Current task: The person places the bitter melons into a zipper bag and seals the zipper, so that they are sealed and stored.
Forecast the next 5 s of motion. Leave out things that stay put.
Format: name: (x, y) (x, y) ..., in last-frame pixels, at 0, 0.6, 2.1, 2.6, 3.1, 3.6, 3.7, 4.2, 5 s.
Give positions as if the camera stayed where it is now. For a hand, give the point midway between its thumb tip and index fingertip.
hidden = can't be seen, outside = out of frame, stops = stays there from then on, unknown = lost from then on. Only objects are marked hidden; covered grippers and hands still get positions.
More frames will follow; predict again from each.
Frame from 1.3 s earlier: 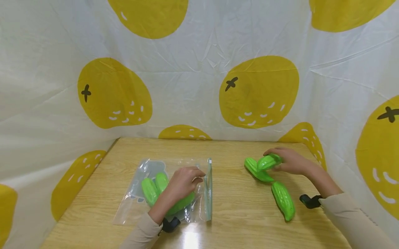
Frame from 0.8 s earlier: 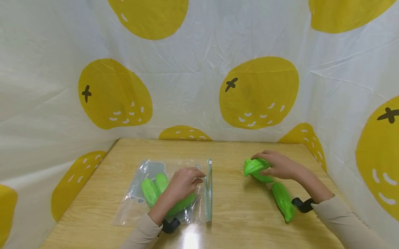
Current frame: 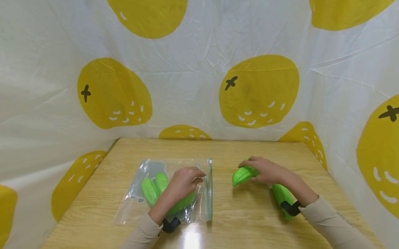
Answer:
green bitter melon: (244, 175) (240, 180) (232, 184) (231, 186) (230, 187) (226, 190) (225, 190) (223, 190) (218, 193)
right hand: (249, 176) (247, 179) (239, 183) (239, 185) (237, 187) (232, 189) (232, 189) (233, 190) (230, 191)

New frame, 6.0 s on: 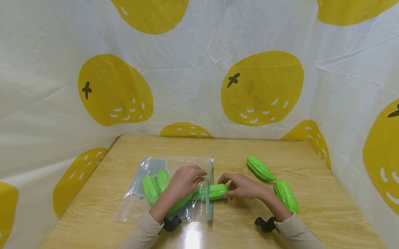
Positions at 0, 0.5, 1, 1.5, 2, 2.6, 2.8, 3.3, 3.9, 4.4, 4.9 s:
green bitter melon: (212, 192) (210, 193) (209, 194) (208, 194) (207, 194) (206, 194) (205, 194) (204, 194) stops

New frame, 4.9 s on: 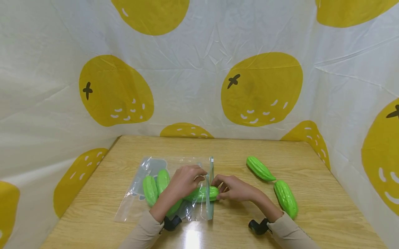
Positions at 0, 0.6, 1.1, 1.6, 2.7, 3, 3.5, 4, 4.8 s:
green bitter melon: (202, 194) (201, 195) (201, 195) (201, 195) (199, 195) (198, 195) (197, 196) (195, 197) (193, 197)

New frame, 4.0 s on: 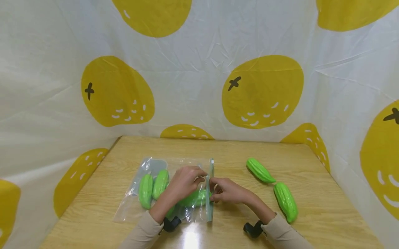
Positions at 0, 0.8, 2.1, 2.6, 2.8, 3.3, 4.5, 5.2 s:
green bitter melon: (195, 198) (193, 198) (189, 199) (185, 199) (185, 200) (184, 199) (181, 202) (181, 202)
right hand: (213, 197) (212, 197) (209, 197) (206, 198) (207, 199) (208, 199) (208, 197) (218, 189)

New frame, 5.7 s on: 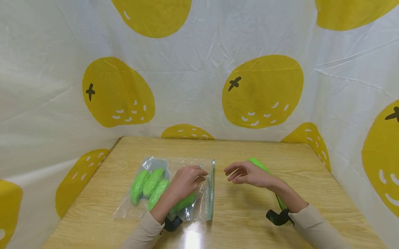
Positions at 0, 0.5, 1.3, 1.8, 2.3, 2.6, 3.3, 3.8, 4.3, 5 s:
green bitter melon: (260, 167) (260, 167) (260, 167) (260, 167) (259, 171) (256, 172) (255, 171) (252, 171) stops
right hand: (233, 178) (247, 167) (265, 159) (270, 163) (266, 170) (264, 169) (264, 168) (262, 167) (263, 171) (262, 172)

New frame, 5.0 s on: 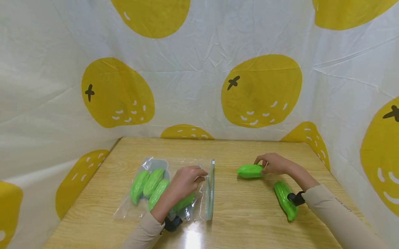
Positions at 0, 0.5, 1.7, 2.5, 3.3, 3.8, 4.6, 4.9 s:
green bitter melon: (251, 171) (250, 171) (250, 173) (249, 174) (248, 171) (245, 173) (232, 181) (228, 184)
right hand: (262, 171) (261, 172) (261, 174) (259, 175) (258, 173) (255, 174) (242, 182) (237, 185)

